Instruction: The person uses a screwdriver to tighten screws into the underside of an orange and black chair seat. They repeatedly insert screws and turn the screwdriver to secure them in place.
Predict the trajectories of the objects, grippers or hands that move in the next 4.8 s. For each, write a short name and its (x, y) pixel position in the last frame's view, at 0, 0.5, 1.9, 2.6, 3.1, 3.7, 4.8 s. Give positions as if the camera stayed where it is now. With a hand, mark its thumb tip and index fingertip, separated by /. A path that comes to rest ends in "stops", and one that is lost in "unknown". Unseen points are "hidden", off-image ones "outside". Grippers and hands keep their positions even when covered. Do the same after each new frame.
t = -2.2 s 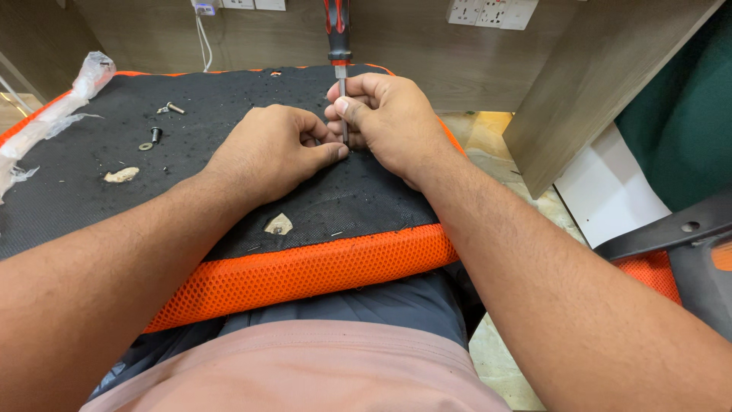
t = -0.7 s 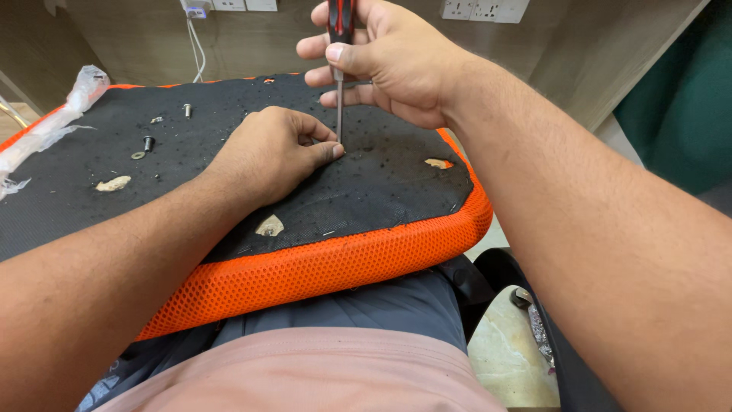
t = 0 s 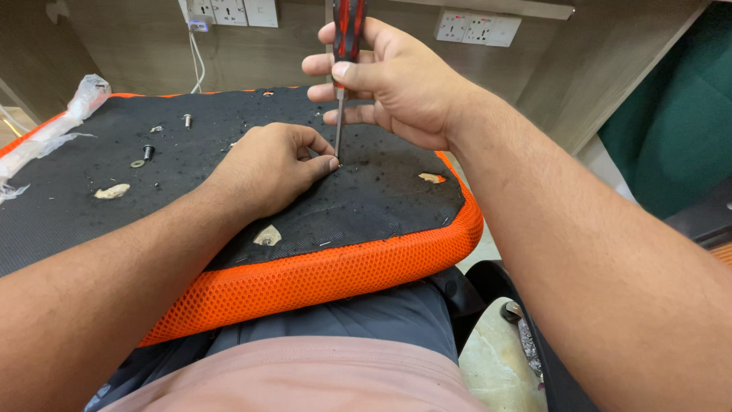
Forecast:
red and black screwdriver: (344, 66) (352, 67) (372, 84) (381, 86) (350, 68) (336, 69) (331, 68)
left hand: (332, 167)/(326, 166) (331, 166)/(326, 162) (332, 169)/(329, 162) (327, 170)/(328, 162) (324, 175)/(328, 162) (309, 182)/(322, 164) (307, 183)/(313, 172)
right hand: (340, 66)/(326, 34) (341, 70)/(342, 51) outside/(379, 28) outside/(397, 34) outside/(327, 12) outside/(317, 22) outside/(316, 32)

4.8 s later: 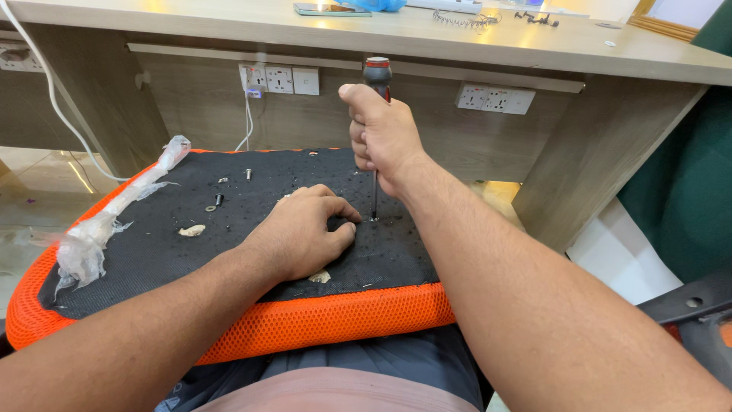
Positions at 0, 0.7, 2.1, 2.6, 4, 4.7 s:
red and black screwdriver: (376, 143) (377, 144) (380, 142) (394, 142) (409, 147) (387, 142)
right hand: (346, 92)/(367, 117) (352, 78)/(364, 99) (346, 105)/(377, 129) (378, 107)/(387, 125) (382, 125)/(397, 148) (361, 87)/(382, 119)

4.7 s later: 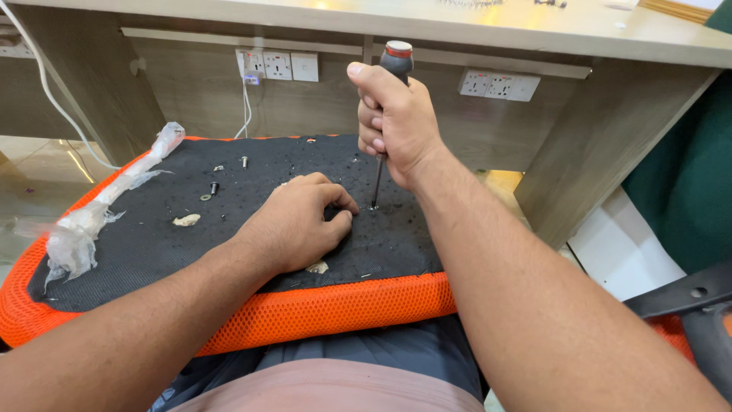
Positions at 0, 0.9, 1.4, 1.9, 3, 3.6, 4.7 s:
red and black screwdriver: (385, 128) (398, 131) (410, 137) (437, 168) (343, 213) (292, 200) (270, 205)
orange and black chair seat: (274, 229) (274, 229) (274, 229) (274, 229) (224, 257) (240, 243) (249, 232)
small dark screw: (214, 188) (214, 188) (214, 188) (214, 188) (214, 188) (214, 188) (235, 195)
left hand: (344, 223)/(349, 214) (343, 221)/(347, 217) (342, 222)/(347, 217) (343, 222)/(350, 214) (147, 222)/(128, 192) (199, 202)/(204, 180) (204, 192)/(211, 187)
right hand: (358, 70)/(381, 105) (387, 56)/(395, 82) (410, 66)/(422, 88) (460, 123)/(461, 134) (340, 156)/(342, 175) (275, 164)/(286, 175) (245, 166)/(272, 154)

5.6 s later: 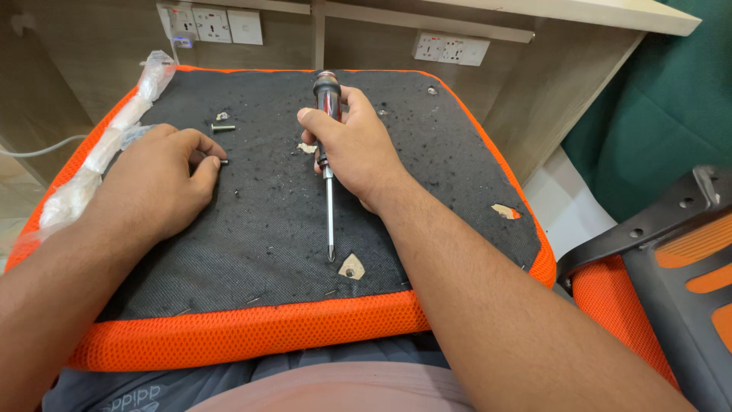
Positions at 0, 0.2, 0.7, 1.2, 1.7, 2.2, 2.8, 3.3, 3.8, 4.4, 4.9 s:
red and black screwdriver: (327, 162) (327, 164) (329, 166) (328, 166) (329, 169) (328, 167) (332, 176) (332, 174) (331, 173) (336, 188) (330, 199)
small dark screw: (222, 161) (221, 162) hidden hidden hidden (191, 149) (192, 154) (178, 153) (199, 157) (225, 164) (237, 170)
left hand: (214, 160)/(214, 159) (214, 161)/(211, 161) (212, 168)/(207, 152) (203, 156)/(203, 152) (191, 154)/(187, 149) (190, 156)/(189, 140) (188, 162)/(194, 144) (189, 157)/(174, 148) (192, 164)/(178, 161) (222, 179)/(209, 168) (220, 177)/(227, 165)
right hand: (305, 113)/(320, 100) (303, 112)/(316, 104) (301, 114)/(315, 107) (301, 115)/(315, 101) (301, 116)/(315, 103) (303, 119)/(316, 107) (296, 127)/(305, 120) (292, 123)/(304, 117) (293, 121)/(304, 109) (321, 159)/(310, 106) (250, 183)/(247, 163)

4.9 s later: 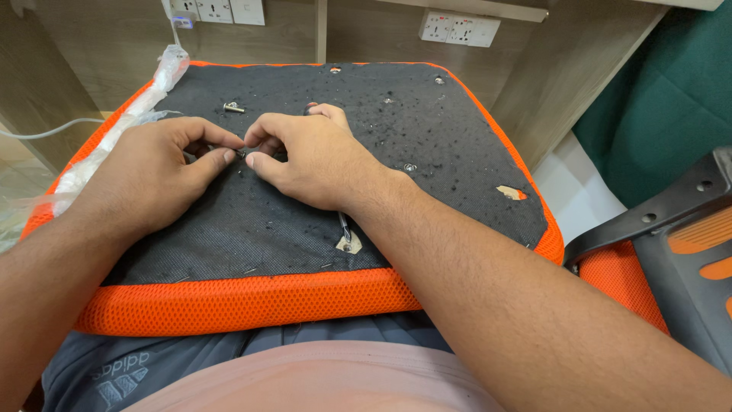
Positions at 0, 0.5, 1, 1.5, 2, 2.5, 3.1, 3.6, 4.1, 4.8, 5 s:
small dark screw: (241, 152) (241, 151) (237, 147) (237, 147) (233, 146) (234, 147) (241, 146) (239, 152) (223, 153) (203, 169) (201, 168)
left hand: (225, 159)/(233, 150) (229, 157)/(237, 148) (226, 155)/(232, 141) (223, 149)/(230, 121) (220, 139)/(231, 131) (223, 147)/(232, 140) (230, 154)/(234, 141) (232, 156)/(237, 134) (216, 140)/(227, 131) (190, 181)/(195, 169) (189, 192)/(178, 172)
right hand: (253, 164)/(251, 146) (245, 166)/(251, 152) (244, 159)/(256, 161) (243, 155)/(259, 163) (238, 155)/(252, 159) (237, 156)/(248, 153) (240, 165)/(228, 142) (236, 168)/(230, 150) (232, 157)/(229, 143) (214, 164)/(211, 152) (200, 171)/(198, 160)

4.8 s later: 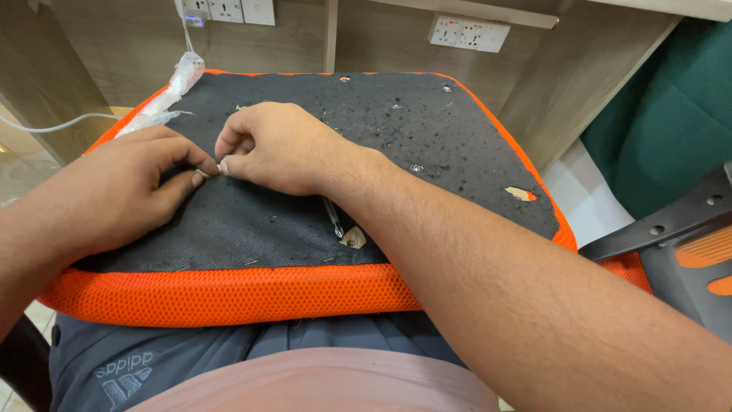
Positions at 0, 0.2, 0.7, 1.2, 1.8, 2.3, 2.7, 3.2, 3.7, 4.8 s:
red and black screwdriver: (318, 183) (318, 183) (318, 183) (318, 183) (318, 183) (297, 133) (301, 125) (285, 85) (272, 69) (196, 56)
left hand: (204, 183)/(209, 171) (203, 193)/(193, 174) (207, 180)/(194, 168) (206, 186)/(196, 172) (202, 187)/(210, 170) (216, 175)/(206, 175) (220, 165)/(205, 172) (216, 166)/(222, 155) (217, 172)/(210, 158) (216, 180)/(197, 172)
right hand: (228, 166)/(225, 155) (214, 173)/(212, 162) (208, 169)/(212, 164) (215, 163)/(208, 161) (255, 132)/(276, 87) (275, 111)/(285, 100) (270, 98)/(284, 99) (280, 78)/(280, 46) (267, 97)/(264, 69) (205, 103)/(200, 96)

